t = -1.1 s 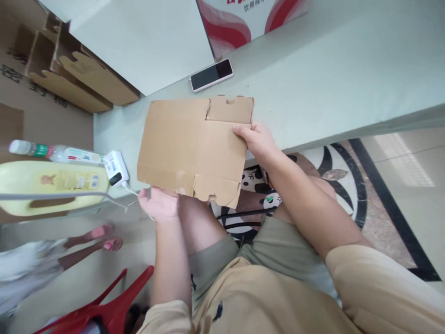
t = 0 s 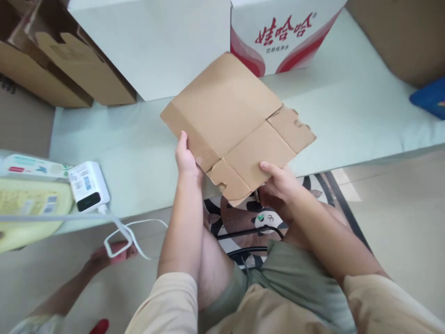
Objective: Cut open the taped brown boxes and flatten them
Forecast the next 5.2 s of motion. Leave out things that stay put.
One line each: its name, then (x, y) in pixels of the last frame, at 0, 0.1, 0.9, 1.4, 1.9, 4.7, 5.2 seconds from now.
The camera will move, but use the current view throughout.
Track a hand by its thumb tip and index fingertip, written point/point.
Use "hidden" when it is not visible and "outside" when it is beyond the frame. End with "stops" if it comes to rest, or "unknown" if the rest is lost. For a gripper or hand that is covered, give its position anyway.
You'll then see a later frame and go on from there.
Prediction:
flattened brown cardboard box: (235, 127) (236, 131) (382, 3) (341, 35) stops
taped brown cardboard box: (89, 65) (89, 65) (89, 65) (89, 65) (89, 65) (93, 103) (191, 150)
left hand: (179, 129)/(193, 124) (175, 130)/(193, 125) (178, 132)/(198, 141) (163, 132)/(187, 142) (136, 148)/(153, 152) (83, 174)/(92, 175) (79, 160)/(122, 144)
right hand: (258, 162)/(258, 157) (264, 159)/(265, 154) (385, 45)/(359, 71) (296, 135)/(298, 125) (268, 116)/(270, 119) (123, 105)/(129, 108) (222, 151)/(219, 127)

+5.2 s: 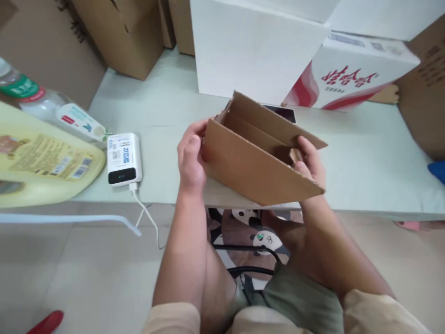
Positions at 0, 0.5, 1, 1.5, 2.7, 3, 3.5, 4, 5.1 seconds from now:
taped brown cardboard box: (259, 153) (257, 160) (256, 159) (259, 135) (269, 152) (266, 154) (270, 154) stops
white utility knife: (302, 171) (302, 171) (302, 171) (302, 171) (302, 171) (302, 171) (303, 161) (366, 161) hidden
left hand: (187, 131)/(212, 128) (232, 131)/(215, 120) (213, 129)/(217, 129) (206, 127)/(209, 126) (256, 148)/(253, 131) (255, 149)/(256, 134) (257, 149)/(260, 133) (261, 148)/(261, 134) (262, 147)/(261, 134)
right hand: (296, 164)/(295, 140) (301, 174)/(289, 166) (307, 179)/(305, 154) (306, 176)/(288, 148) (305, 181)/(287, 165) (311, 160)/(297, 159) (297, 172)/(295, 166) (373, 146)/(355, 154) unknown

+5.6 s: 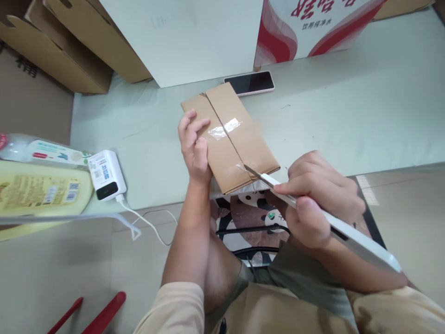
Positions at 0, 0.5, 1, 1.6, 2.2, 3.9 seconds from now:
taped brown cardboard box: (230, 139) (226, 138) (204, 138) (226, 135) (223, 121) hidden
white utility knife: (327, 219) (284, 161) (272, 144) (277, 149) stops
left hand: (202, 139)/(208, 123) (198, 139)/(204, 122) (173, 137)/(174, 127) (188, 141)/(179, 145) (179, 139)/(179, 128) unknown

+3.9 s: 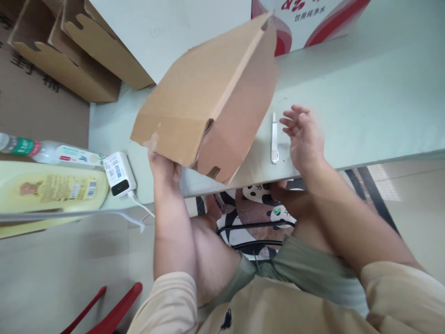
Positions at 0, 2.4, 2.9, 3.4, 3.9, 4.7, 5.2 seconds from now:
taped brown cardboard box: (110, 51) (110, 51) (110, 51) (100, 44) (104, 100) (217, 150) (210, 137)

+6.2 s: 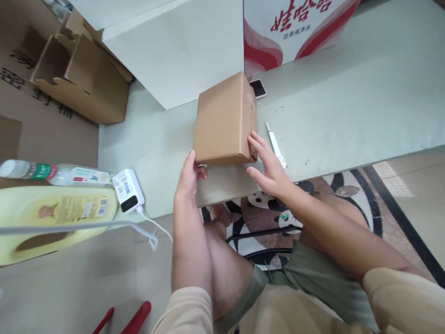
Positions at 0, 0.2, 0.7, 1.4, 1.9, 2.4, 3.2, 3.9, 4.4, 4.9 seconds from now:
taped brown cardboard box: (224, 121) (234, 121) (215, 153) (217, 161) (221, 154) (222, 152) (223, 152) (221, 154) (226, 146) (230, 138)
white utility knife: (275, 146) (275, 146) (275, 146) (272, 142) (309, 132) (286, 202) (307, 200) (314, 144) (268, 149) hidden
left hand: (194, 148)/(203, 156) (211, 154)/(218, 176) (176, 153)/(179, 136) (189, 161)/(198, 148) (193, 155)/(201, 143) stops
right hand: (245, 171)/(245, 138) (255, 167)/(244, 140) (246, 181)/(231, 178) (275, 154)/(272, 140) (285, 143)/(281, 131) (270, 193)/(266, 200) (280, 189)/(276, 194) (296, 144)/(299, 136) (267, 162)/(261, 150) (257, 164)/(257, 149)

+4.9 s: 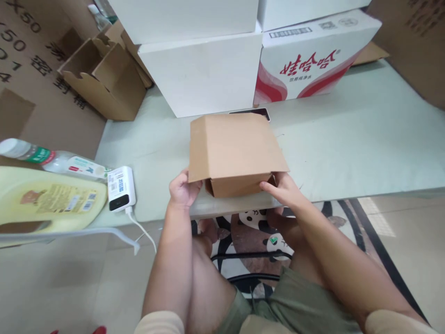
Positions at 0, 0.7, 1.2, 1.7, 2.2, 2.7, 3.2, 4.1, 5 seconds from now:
taped brown cardboard box: (236, 153) (237, 145) (243, 175) (222, 164) (238, 159) hidden (396, 30) (210, 139) hidden
open brown cardboard box: (104, 80) (104, 80) (104, 80) (104, 80) (104, 80) (104, 80) (104, 80) (104, 80) (116, 124)
left hand: (191, 172)/(200, 170) (216, 172)/(206, 162) unknown
right hand: (257, 181)/(259, 167) (271, 169)/(272, 168) (298, 165)/(295, 172) (285, 159)/(291, 149) (286, 165)/(280, 162) (439, 182)/outside (385, 101)/(360, 120) unknown

